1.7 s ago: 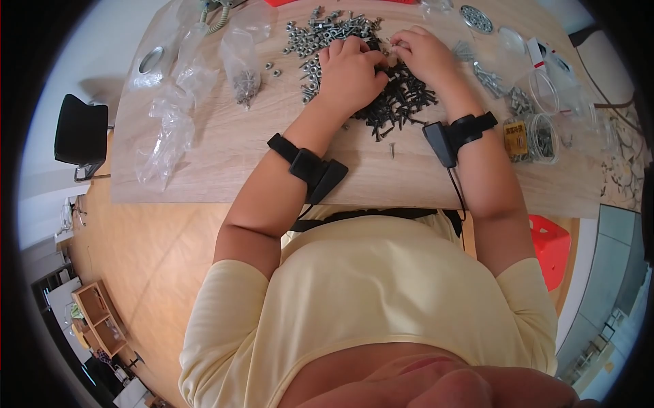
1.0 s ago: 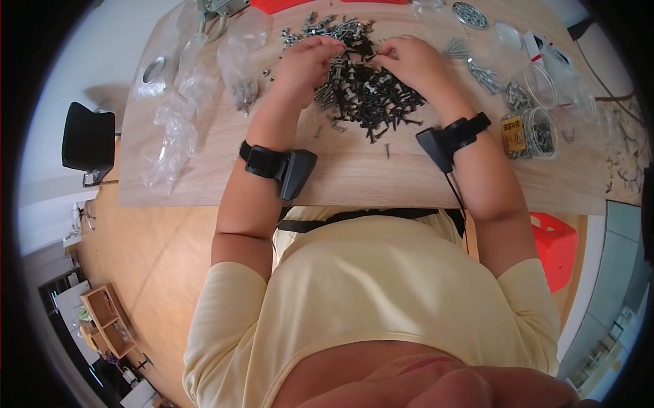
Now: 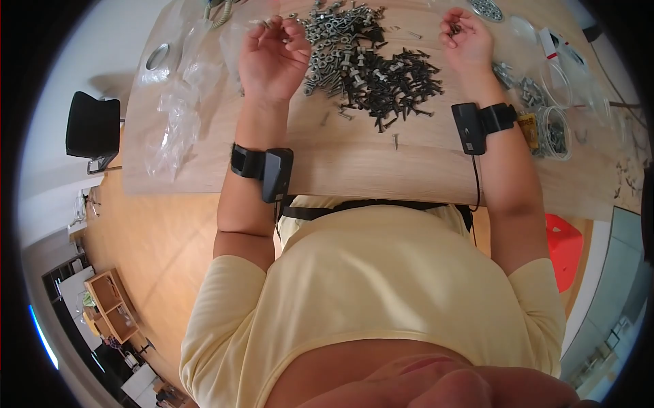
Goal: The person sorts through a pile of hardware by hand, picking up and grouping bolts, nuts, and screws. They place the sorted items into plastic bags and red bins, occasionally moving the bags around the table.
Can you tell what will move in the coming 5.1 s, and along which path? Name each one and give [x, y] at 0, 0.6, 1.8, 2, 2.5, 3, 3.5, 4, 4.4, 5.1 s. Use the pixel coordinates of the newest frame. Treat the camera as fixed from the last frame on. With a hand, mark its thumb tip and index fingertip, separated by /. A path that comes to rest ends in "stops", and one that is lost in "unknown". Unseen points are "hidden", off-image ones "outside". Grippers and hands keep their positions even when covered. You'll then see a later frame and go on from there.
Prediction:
left hand: [264, 20]/[275, 23] [269, 37]/[274, 41] [281, 37]/[287, 40] [281, 37]/[287, 40] [291, 35]/[298, 39] [354, 14]/[354, 10] [354, 18]/[356, 15] outside [356, 14]/[359, 8] outside
right hand: [462, 17]/[452, 12] outside [379, 9]/outside [378, 18]/[372, 6] [372, 22]/[370, 12] outside outside [381, 25]/[385, 23] outside/[381, 0] [380, 7]/[382, 12]

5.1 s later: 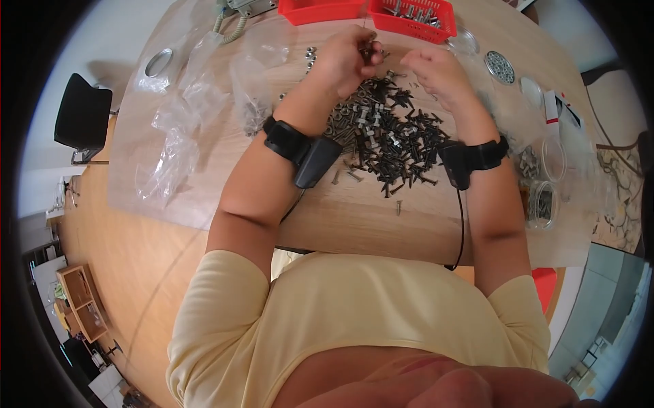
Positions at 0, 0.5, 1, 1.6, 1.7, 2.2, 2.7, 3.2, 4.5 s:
clear zip bag of screws: [251, 100] [251, 100] [256, 100] [291, 60] [341, 53] [462, 81] [464, 86] [471, 78] [448, 72]
handful of small screws: [369, 49] [398, 53] [427, 60] [485, 50] [497, 51] [514, 47] [486, 51] hidden hidden
left hand: [367, 34]/[378, 41] [429, 71]/[428, 60] [253, 50]/[252, 41] [275, 28]/[280, 18] [335, 11]/[337, 2] [470, 44]/[465, 35] [463, 49]/[457, 29] [462, 35]/[457, 13] [303, 51]/[296, 49]
right hand: [408, 64]/[407, 67] [413, 46]/[385, 46] [446, 31]/[424, 39] [507, 34]/[494, 32] [516, 36]/[506, 35] [538, 36]/[530, 38] [509, 31]/[498, 27] [517, 31]/[502, 16] [406, 80]/[397, 71]

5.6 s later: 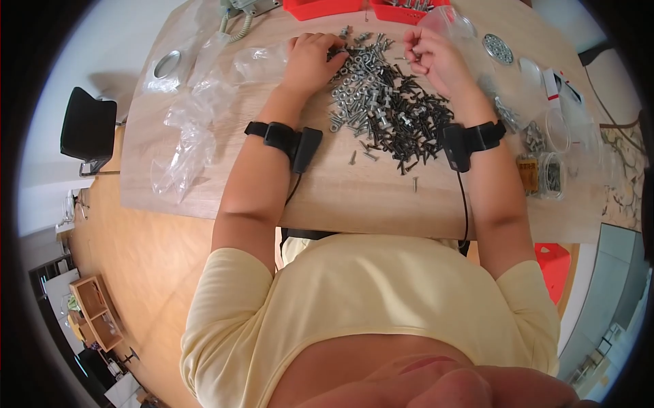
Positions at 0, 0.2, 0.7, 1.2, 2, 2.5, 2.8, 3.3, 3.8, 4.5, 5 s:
left hand: [342, 55]/[342, 44] [339, 56]/[341, 46] [363, 87]/[373, 83] [383, 125]/[398, 123] [397, 76]/[408, 65] [356, 53]/[365, 50] [355, 73]/[355, 61] [389, 91]/[389, 82] [382, 105]/[388, 93] [374, 120]/[379, 106] [393, 92]/[398, 73]
right hand: [410, 45]/[401, 39] [412, 64]/[410, 58] [427, 117]/[423, 107] [423, 118]/[425, 107] [451, 59]/[407, 69] [414, 93]/[415, 97] [406, 125]/[419, 121] [408, 117]/[413, 114] [435, 75]/[419, 71] [430, 69]/[419, 85] [426, 69]/[406, 85]

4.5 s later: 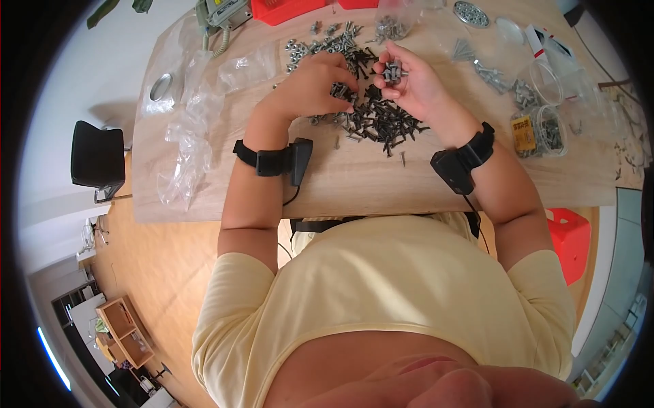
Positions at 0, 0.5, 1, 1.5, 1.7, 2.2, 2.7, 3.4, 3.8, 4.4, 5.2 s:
small clear zip bag: [248, 69] [248, 69] [248, 69] [251, 64] [254, 60] [243, 39] [308, 24] [318, 50] [324, 65] [255, 22] [259, 24]
clear zip bag: [197, 73] [197, 73] [197, 73] [197, 73] [197, 73] [197, 73] [197, 73] [197, 73] [197, 73] [197, 73] [180, 40]
handful of silver bolts: [392, 72] [384, 77] [405, 67] [409, 63] [408, 62] [415, 32] [347, 16] [334, 34] hidden hidden hidden
left hand: [349, 103]/[352, 90] [357, 72]/[358, 53] [309, 58]/[309, 53] [266, 67]/[243, 65] [273, 60]/[246, 60] [252, 52]/[252, 47] [303, 39]/[301, 21] [339, 52]/[338, 17] [311, 37]/[311, 7] [245, 27]/[235, 8] [208, 52]/[199, 45]
right hand: [392, 43]/[385, 61] [387, 44]/[372, 63] [402, 40]/[393, 49] [409, 37]/[395, 44] [410, 37]/[395, 43] [415, 19]/[406, 11] [348, 10]/outside outside outside outside [350, 35]/[349, 30]

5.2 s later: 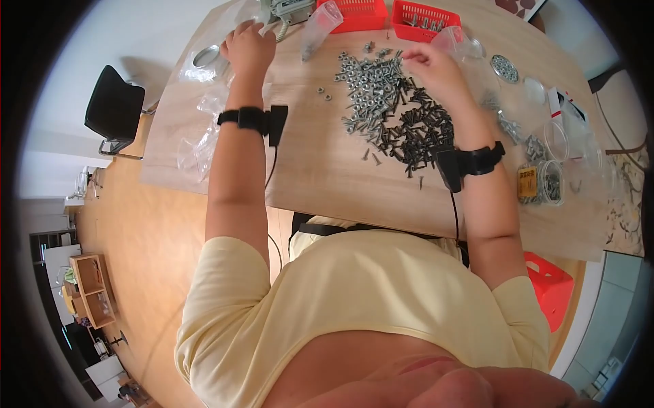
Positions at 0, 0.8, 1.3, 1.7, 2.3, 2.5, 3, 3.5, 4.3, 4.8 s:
clear zip bag: [248, 16] [398, 73] stops
left hand: [269, 37]/[262, 28] [383, 119]/[380, 109] [390, 102]/[382, 95] [378, 110]/[382, 104] [393, 53]/[373, 42] [390, 49]/[372, 37] [375, 47]/[368, 42] [389, 64]/[378, 55] [372, 63]/[360, 56] [451, 75]/[446, 79]
right hand: [404, 63]/[404, 58] [393, 103]/[400, 95] [447, 85]/[428, 77] [454, 87]/[433, 83] [460, 80]/[441, 83] [461, 77]/[437, 76] [457, 79]/[444, 79] [456, 81]/[443, 78] [457, 82]/[444, 77] [465, 79]/[434, 71]

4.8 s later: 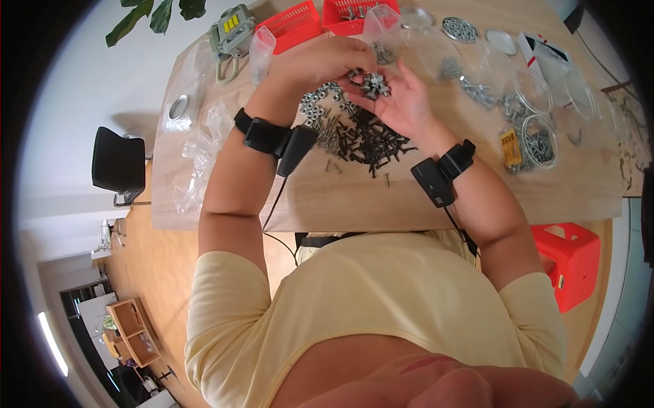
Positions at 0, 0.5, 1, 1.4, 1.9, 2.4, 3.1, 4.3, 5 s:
clear zip bag: [290, 93] [290, 93] [271, 89] [262, 99] [251, 113] [240, 127] [251, 116] [220, 91] [284, 37]
handful of silver bolts with nuts: [374, 85] [389, 89] [364, 95] [298, 88] [293, 76] [297, 63] [276, 46] hidden hidden
left hand: [374, 61]/[375, 67] [313, 59]/[313, 47] [281, 87]/[276, 77] [274, 85]/[273, 72] [276, 73]/[272, 71] [263, 69]/[270, 52] [264, 62]/[257, 54] [213, 64]/[211, 55] [280, 42]/[274, 36]
right hand: [399, 58]/[363, 63] [395, 63]/[371, 65] [361, 68]/[346, 72] [284, 70]/[281, 79] [271, 73]/[266, 73] [276, 69]/[274, 63] [273, 50]/[269, 39] [399, 59]/[402, 49] [398, 86]/[399, 79]

